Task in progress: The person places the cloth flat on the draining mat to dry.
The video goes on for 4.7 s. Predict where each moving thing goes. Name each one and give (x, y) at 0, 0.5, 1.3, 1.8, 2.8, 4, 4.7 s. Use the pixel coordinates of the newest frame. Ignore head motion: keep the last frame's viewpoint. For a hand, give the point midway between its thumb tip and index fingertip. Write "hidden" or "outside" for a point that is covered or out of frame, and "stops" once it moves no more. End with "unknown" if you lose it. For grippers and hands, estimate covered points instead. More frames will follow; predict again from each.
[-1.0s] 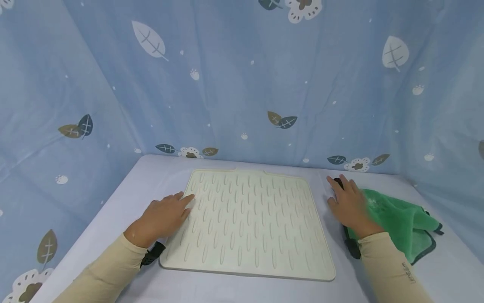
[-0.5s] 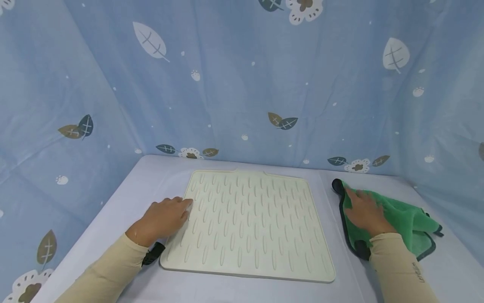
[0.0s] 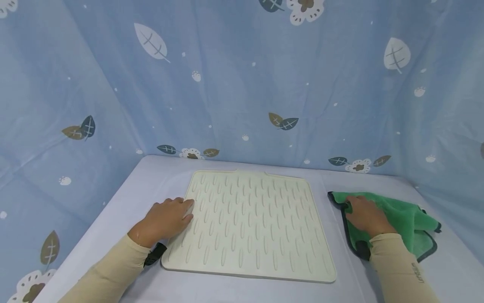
green cloth with dark trim: (394, 221) (396, 221) (388, 222) (379, 220) (332, 224) (298, 224) (271, 221)
right hand: (349, 209) (352, 210) (342, 198) (337, 193) (324, 191) (289, 190) (257, 184)

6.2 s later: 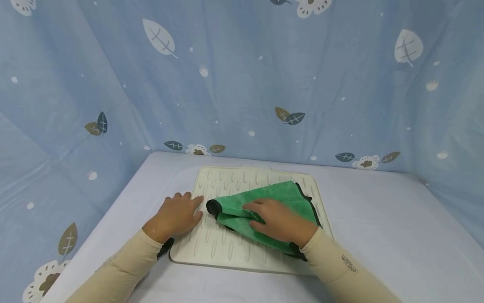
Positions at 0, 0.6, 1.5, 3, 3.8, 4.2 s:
green cloth with dark trim: (272, 212) (271, 216) (271, 217) (265, 218) stops
left hand: (198, 207) (202, 197) (215, 206) (211, 196) (207, 213) (208, 210)
right hand: (244, 218) (292, 192) (292, 197) (292, 200) (293, 205) (291, 205)

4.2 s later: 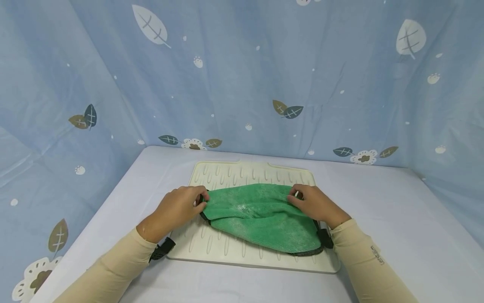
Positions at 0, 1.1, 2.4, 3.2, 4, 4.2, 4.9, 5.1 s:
green cloth with dark trim: (262, 216) (260, 217) (261, 215) (258, 208) (257, 199) stops
left hand: (204, 206) (201, 202) (207, 186) (211, 172) (215, 165) (214, 170) (219, 183) (222, 194)
right hand: (287, 201) (286, 200) (285, 188) (287, 182) (287, 173) (286, 179) (277, 208) (275, 226)

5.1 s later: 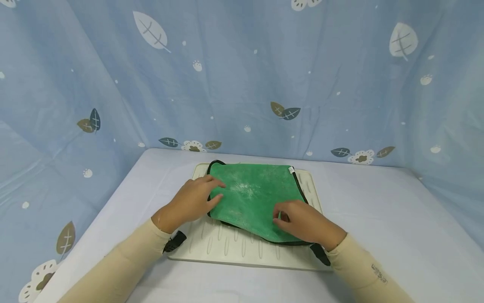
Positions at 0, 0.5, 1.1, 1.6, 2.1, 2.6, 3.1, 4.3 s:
left hand: (221, 194) (217, 204) (217, 205) (221, 209) (221, 206) (217, 207) stops
right hand: (273, 225) (269, 241) (269, 241) (270, 235) (270, 237) (269, 245) (271, 238) (273, 240)

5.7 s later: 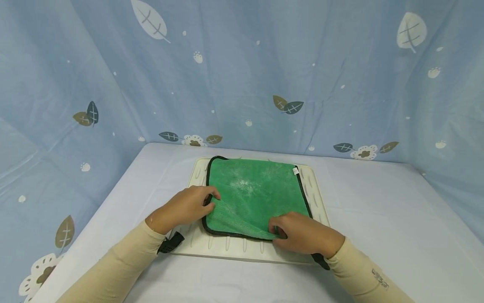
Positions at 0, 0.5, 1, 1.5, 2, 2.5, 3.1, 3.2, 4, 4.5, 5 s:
green cloth with dark trim: (257, 199) (257, 199) (257, 200) (256, 200) (256, 200) (256, 202) (255, 207) stops
left hand: (216, 204) (216, 199) (214, 198) (214, 196) (217, 202) (217, 208) (213, 218) (213, 219) (216, 224) (218, 243) (215, 243)
right hand: (271, 242) (271, 230) (280, 215) (293, 198) (291, 199) (290, 209) (293, 219) (293, 219) (278, 227) (273, 251) (272, 253)

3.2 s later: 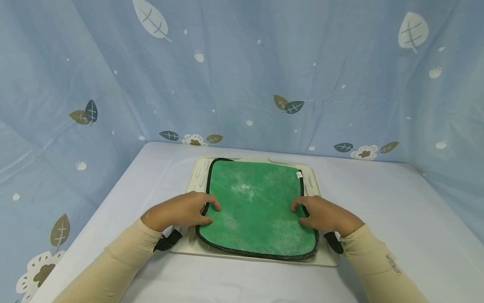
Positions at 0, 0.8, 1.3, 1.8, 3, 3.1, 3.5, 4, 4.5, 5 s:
left hand: (213, 219) (217, 224) (219, 243) (215, 243) (223, 220) (220, 210) (219, 195) stops
right hand: (294, 219) (279, 227) (273, 251) (273, 253) (275, 207) (285, 190) (293, 173) (288, 174) (289, 173) (286, 181)

